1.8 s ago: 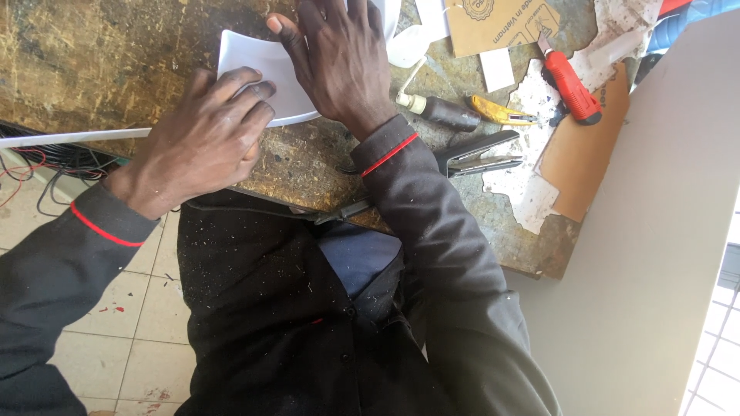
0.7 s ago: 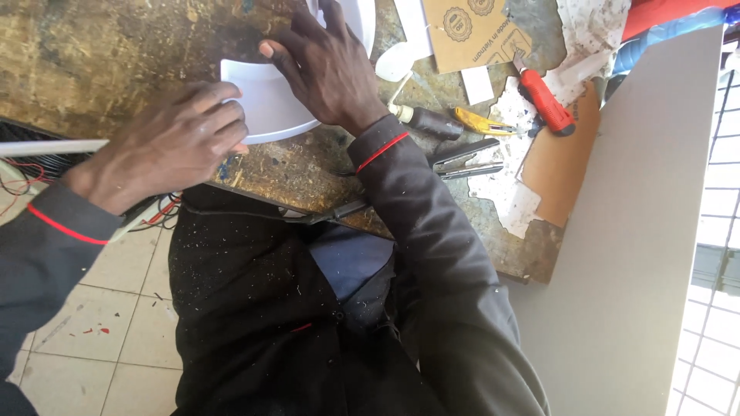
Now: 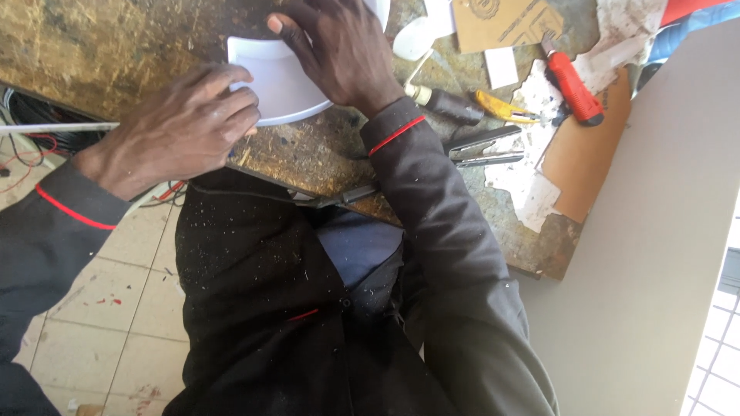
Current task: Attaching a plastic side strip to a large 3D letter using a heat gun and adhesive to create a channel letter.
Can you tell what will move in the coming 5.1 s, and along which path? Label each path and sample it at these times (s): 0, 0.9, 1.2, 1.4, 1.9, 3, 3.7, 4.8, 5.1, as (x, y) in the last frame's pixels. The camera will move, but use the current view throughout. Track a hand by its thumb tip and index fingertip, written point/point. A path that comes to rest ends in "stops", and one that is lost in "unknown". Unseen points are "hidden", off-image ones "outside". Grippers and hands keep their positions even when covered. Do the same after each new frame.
long white plastic strip: (75, 127) (84, 121) (83, 122) (85, 123) (85, 119) (81, 112) stops
left hand: (244, 126)/(243, 113) (241, 126)/(254, 111) (237, 127)/(252, 115) (239, 128)/(255, 115) (239, 125)/(259, 109) (239, 125)/(255, 111) (247, 122)/(243, 118) stops

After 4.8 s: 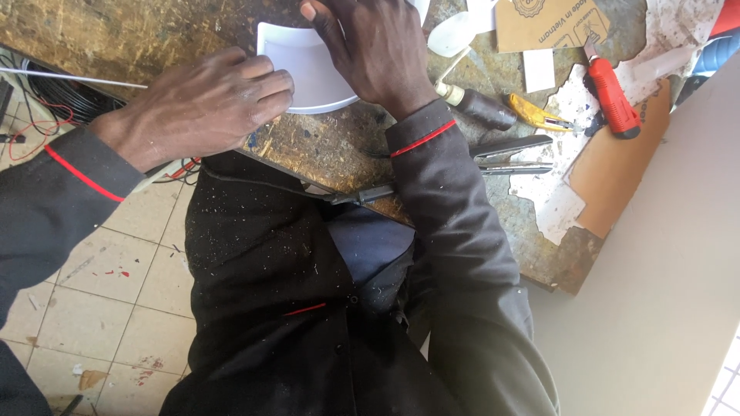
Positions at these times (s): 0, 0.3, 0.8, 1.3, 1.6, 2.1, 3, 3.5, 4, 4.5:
long white plastic strip: (98, 81) (98, 86) (96, 97) (102, 94) (100, 95) (81, 89) (106, 35) (107, 36) (109, 41) (111, 29)
left hand: (269, 109)/(272, 99) (272, 104)/(268, 101) (280, 101)/(279, 99) (279, 102)/(285, 94) (286, 105)/(279, 101) (246, 101)/(265, 69) (238, 87)/(257, 82) (253, 94)/(259, 69) (276, 92)/(269, 74) (265, 91)/(278, 93)

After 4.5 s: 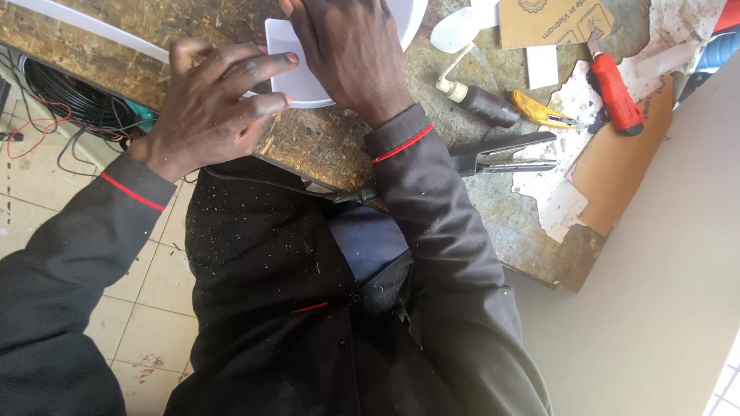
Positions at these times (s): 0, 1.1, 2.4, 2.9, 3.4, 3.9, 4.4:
long white plastic strip: (116, 35) (118, 32) (127, 34) (131, 34) (126, 34) (126, 36) (137, 21)
translucent white glue bottle: (454, 30) (454, 30) (454, 30) (454, 30) (456, 6) (355, 23) (348, 55)
left hand: (269, 95)/(282, 97) (259, 94)/(284, 104) (274, 94)/(281, 108) (272, 87)/(281, 103) (277, 95)/(285, 105) (287, 105)/(295, 102) (290, 114)/(288, 98)
right hand: (289, 3)/(314, 24) (304, 12)/(313, 19) (315, 82)/(293, 60) (471, 61)/(531, 5) (434, 12)/outside (328, 28)/(348, 19) (315, 55)/(341, 33)

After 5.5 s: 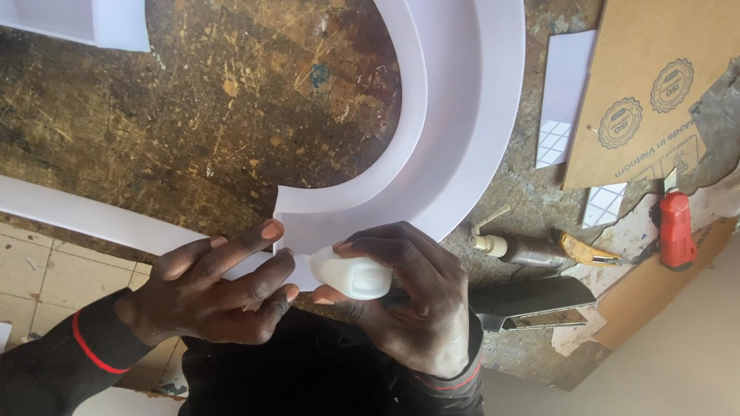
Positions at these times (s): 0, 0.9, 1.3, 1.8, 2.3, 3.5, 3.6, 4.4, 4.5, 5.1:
long white plastic strip: (104, 221) (100, 222) (105, 220) (102, 229) (75, 224) (36, 203) (34, 200) (17, 186) (18, 185) outside
translucent white glue bottle: (350, 273) (427, 259) (386, 266) (486, 243) (489, 262) (516, 191) stops
brown spray bottle with cream nozzle: (526, 252) (526, 252) (526, 252) (526, 252) (526, 252) (517, 303) (496, 308) (423, 302) (423, 308) (467, 295)
left hand: (284, 293)/(285, 291) (282, 293)/(283, 290) (283, 290)/(284, 289) (282, 273)/(293, 288) (253, 229)/(294, 276) (277, 234)/(274, 260) (275, 232)/(276, 260) (274, 242)/(289, 268) (273, 243)/(288, 269) (277, 246)/(282, 269)
right hand: (313, 292)/(344, 250) (394, 262)/(423, 232) (350, 283)/(378, 244) (474, 251)/(508, 220) (471, 278)/(507, 215) (527, 287)/(507, 253) (533, 293)/(494, 247) (428, 247)/(401, 286) (427, 254)/(398, 293) (340, 267)/(368, 282)

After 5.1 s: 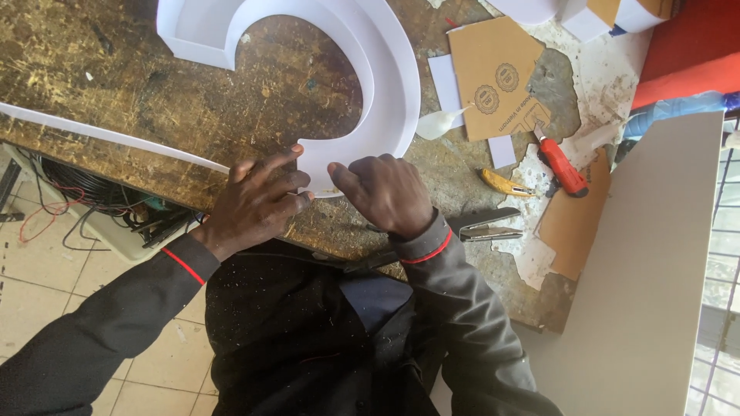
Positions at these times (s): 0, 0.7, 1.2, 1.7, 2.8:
long white plastic strip: (148, 146) (162, 149) (164, 153) (169, 151) (191, 156)
brown spray bottle with cream nozzle: (426, 197) (455, 192) (459, 208) stops
left hand: (297, 195)/(303, 205) (295, 188)/(294, 203) (290, 185)/(301, 202) (283, 196)/(308, 201) (278, 188)/(297, 197)
right hand: (341, 167)/(361, 194) (445, 187)/(457, 168) (315, 129)/(317, 119) (308, 135)/(315, 137) (302, 139)/(305, 134)

